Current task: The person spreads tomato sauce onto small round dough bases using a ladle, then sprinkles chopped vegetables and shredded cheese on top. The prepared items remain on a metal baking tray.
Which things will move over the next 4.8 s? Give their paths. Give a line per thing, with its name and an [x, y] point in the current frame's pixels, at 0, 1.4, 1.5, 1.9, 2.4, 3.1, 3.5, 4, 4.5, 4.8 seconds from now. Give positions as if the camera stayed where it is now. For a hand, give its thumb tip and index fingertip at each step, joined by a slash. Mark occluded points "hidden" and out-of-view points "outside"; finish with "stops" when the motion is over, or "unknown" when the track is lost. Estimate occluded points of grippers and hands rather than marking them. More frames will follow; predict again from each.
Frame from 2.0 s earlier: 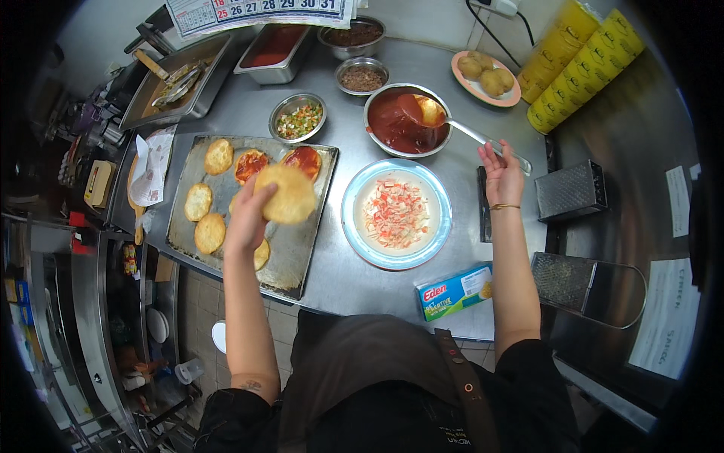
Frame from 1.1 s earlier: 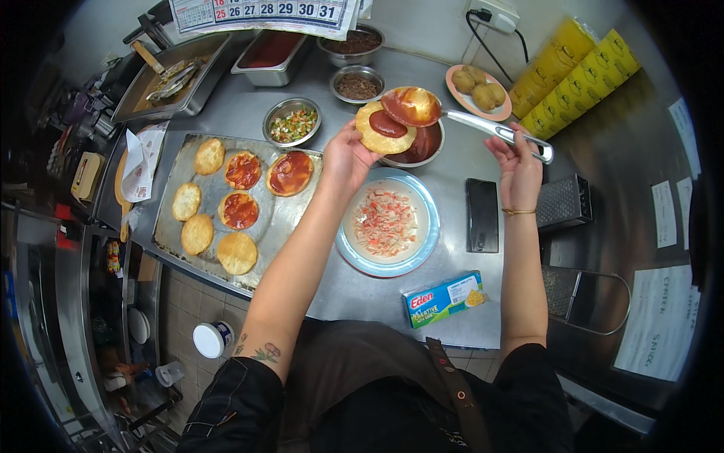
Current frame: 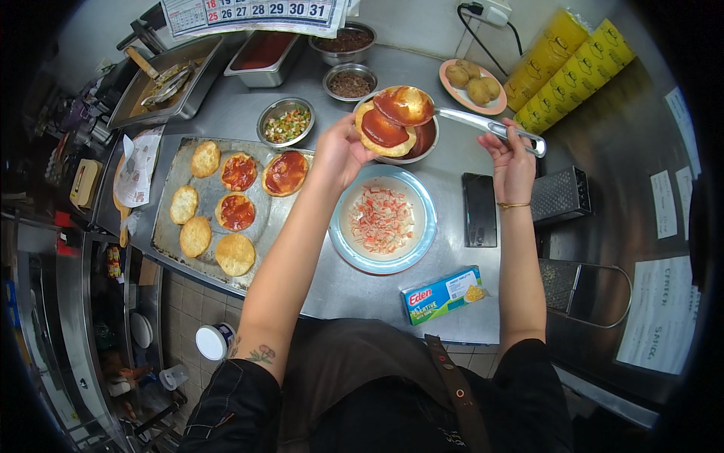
metal sauce ladle: [455, 116] [442, 125] [438, 132] [446, 129] [444, 120] [440, 132] [462, 125] [465, 130] [438, 127] [446, 133]
round dough base: [385, 128] [367, 127] [367, 128] [371, 126] [379, 130] [361, 125] [370, 120] [375, 118] [365, 119] [309, 175]
left hand: [359, 129]/[373, 109] [342, 127]/[358, 111] [342, 126]/[358, 113] [342, 127]/[358, 117] [347, 133]/[361, 110] [343, 126]/[351, 108] [351, 119]/[363, 103] [352, 127]/[358, 104] [350, 122]/[352, 103] [290, 190]/[294, 162]
right hand: [514, 129]/[505, 122] [504, 141]/[494, 134] [498, 144]/[488, 135] [504, 143]/[494, 132] [501, 139]/[492, 130] [499, 149]/[490, 137] [514, 149]/[505, 138] [514, 156]/[508, 147] [493, 160]/[485, 152] [494, 156]/[491, 144]

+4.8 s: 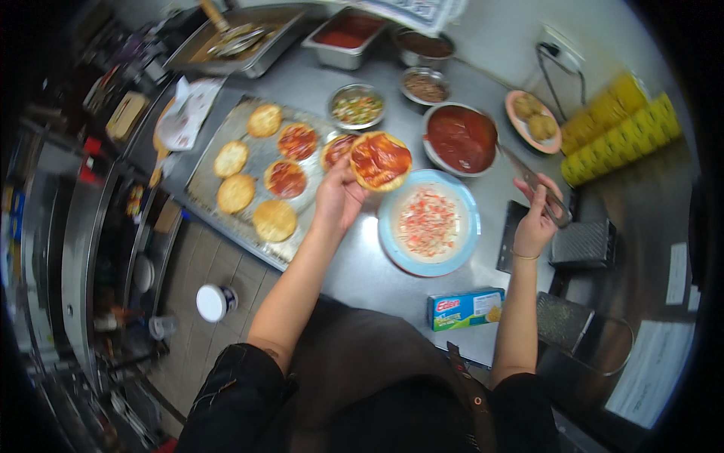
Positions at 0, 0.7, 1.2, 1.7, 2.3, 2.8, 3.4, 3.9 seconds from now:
metal sauce ladle: [511, 159] [495, 169] [509, 170] [496, 169] [507, 166] [515, 148] [502, 154] [465, 143]
round dough base: [379, 161] [325, 205] stops
round dough base: [274, 221] [274, 221] [274, 221] [287, 218] [273, 183] [446, 130] [435, 134] [388, 138]
left hand: [355, 170]/[364, 145] [312, 197]/[321, 185] [279, 194]/[281, 176] [280, 231]/[266, 208] [258, 184]/[269, 172] [432, 128]/[445, 116] [418, 137]/[434, 117] [367, 132]/[389, 120]
right hand: [549, 191]/[548, 180] [533, 200]/[534, 187] [540, 199]/[543, 188] [528, 188]/[526, 183] [542, 194]/[539, 189] [564, 175]/[560, 164] [556, 181]/[552, 170] [528, 174]/[525, 159]

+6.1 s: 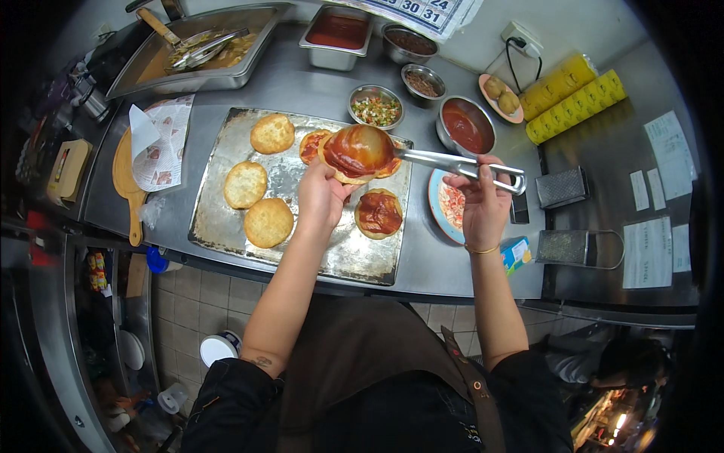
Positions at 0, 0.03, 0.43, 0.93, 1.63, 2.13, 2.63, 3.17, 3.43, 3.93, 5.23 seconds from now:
metal sauce ladle: [424, 157] [424, 160] [434, 143] [431, 143] [502, 148] [504, 137] [494, 144] [532, 136] [509, 139] [499, 143] [510, 140]
round dough base: [348, 157] [349, 157] [349, 156] [329, 179] [325, 237] stops
round dough base: [268, 222] [268, 222] [268, 222] [268, 222] [268, 222] [264, 223] [326, 172] [464, 125] [457, 134] [454, 140] [453, 145]
left hand: [333, 166]/[341, 142] [332, 167]/[341, 142] [330, 169]/[336, 141] [309, 192]/[317, 166] [302, 238]/[296, 220] [257, 231]/[238, 231] [311, 183]/[305, 168] [446, 117]/[459, 112] [439, 128]/[454, 121] [436, 134]/[451, 127] [435, 140]/[448, 133]
right hand: [487, 169]/[480, 157] [487, 170]/[480, 158] [495, 161]/[489, 150] [494, 169]/[488, 160] [540, 188]/[535, 180] [532, 149]/[529, 144] [523, 156]/[517, 153] [560, 152]/[555, 144] [547, 149]/[541, 142] [540, 148]/[532, 142] [548, 146]/[541, 140]

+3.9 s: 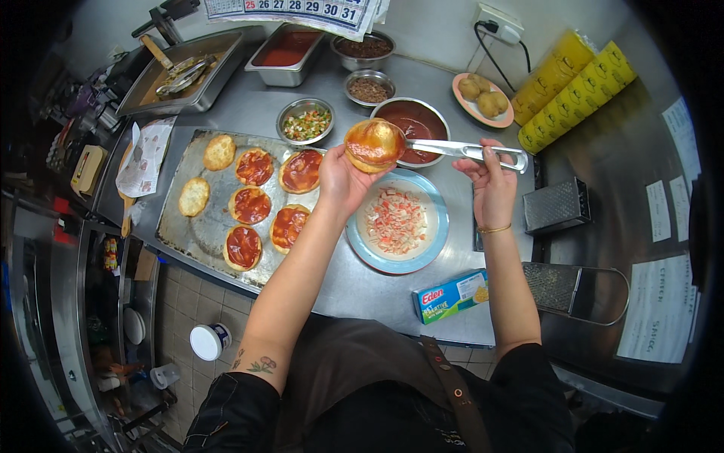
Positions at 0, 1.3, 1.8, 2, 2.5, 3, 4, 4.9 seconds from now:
metal sauce ladle: [432, 146] [444, 141] [444, 140] [448, 137] [442, 141] [439, 130] [332, 141] [261, 165]
round dough base: [372, 148] [368, 154] [364, 153] [357, 153] [355, 151] [351, 151] [270, 183] [218, 188]
left hand: [347, 144]/[373, 133] [342, 151]/[369, 140] [335, 153]/[361, 140] [329, 154]/[354, 141] [328, 151]/[354, 138] [322, 155]/[345, 141] [247, 181]/[274, 169] [211, 181]/[232, 171]
right hand: [492, 149]/[485, 141] [503, 145]/[495, 138] [501, 149]/[495, 141] [505, 151]/[498, 141] [499, 150]/[492, 139] [495, 140]/[488, 132] [388, 133]/[384, 126] [292, 160]/[297, 149]

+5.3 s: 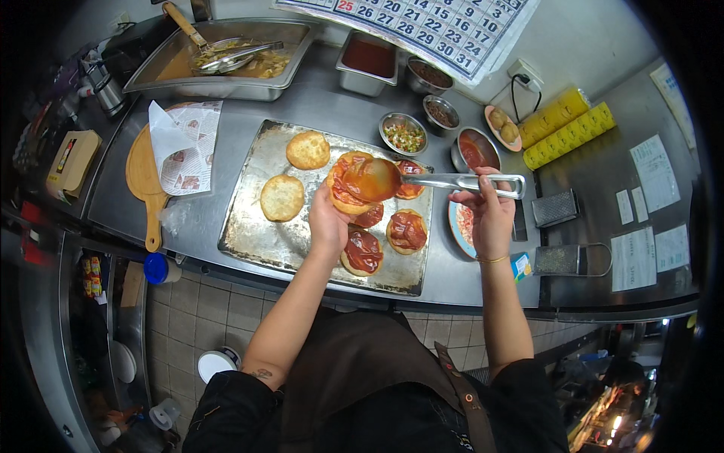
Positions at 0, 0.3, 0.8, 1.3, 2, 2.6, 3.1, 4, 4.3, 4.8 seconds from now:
metal sauce ladle: [430, 180] [429, 173] [458, 179] [501, 192] [495, 172] [525, 162] [519, 167] [515, 164] [525, 166] [524, 167]
round dough base: [355, 183] [342, 179] [314, 229] [310, 234] stops
round dough base: [282, 198] [282, 198] [282, 198] [285, 196] [308, 157] [471, 151] [477, 157] [477, 161] [473, 162] [469, 156]
left hand: [325, 184]/[344, 170] [311, 184]/[327, 168] [290, 212]/[304, 209] [279, 196]/[260, 183] [293, 156]/[294, 148] [455, 139]/[466, 138] [462, 147]/[472, 144] [463, 153]/[472, 152] [459, 155]/[467, 153] [454, 151]/[461, 148]
right hand: [485, 178]/[479, 171] [489, 176]/[482, 167] [508, 205]/[501, 191] [537, 226]/[533, 215] [517, 177]/[513, 175] [551, 175]/[546, 169] [548, 177]/[543, 171] [544, 173]/[538, 168] [551, 173]/[546, 168] [550, 177]/[545, 172]

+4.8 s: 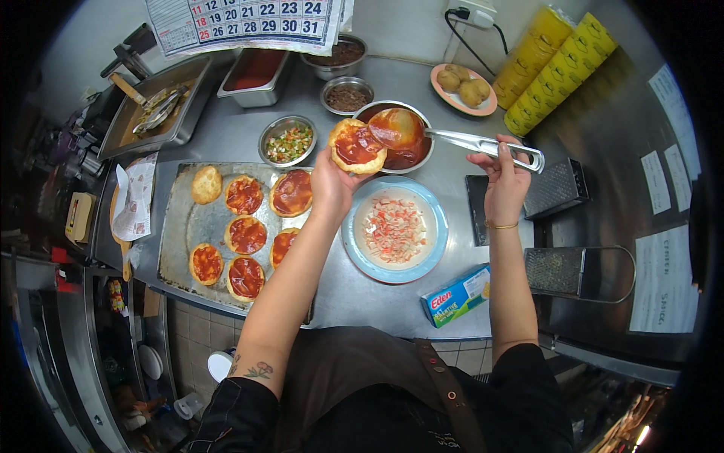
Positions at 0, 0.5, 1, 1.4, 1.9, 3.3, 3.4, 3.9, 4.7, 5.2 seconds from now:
metal sauce ladle: [452, 138] [433, 134] [445, 134] [445, 125] [435, 131] [434, 114] [435, 118] [444, 106] [447, 157] [464, 149]
round dough base: [358, 146] [365, 144] [355, 142] [358, 143] [354, 144] [366, 155] [369, 157] [356, 160] [228, 214] [226, 214]
left hand: [330, 146]/[353, 136] [333, 138]/[357, 129] [328, 131]/[351, 129] [329, 130]/[352, 129] [326, 125]/[346, 127] [333, 150]/[357, 142] [336, 154]/[361, 144] [317, 165]/[342, 151] [197, 213]/[209, 210] [215, 180]/[206, 174]
right hand: [503, 145]/[496, 138] [491, 138]/[483, 131] [503, 128]/[493, 120] [504, 125]/[494, 116] [499, 119]/[489, 110] [495, 116]/[484, 107] [493, 118]/[483, 109] [514, 130]/[508, 118] [491, 192]/[493, 181] [502, 176]/[502, 168]

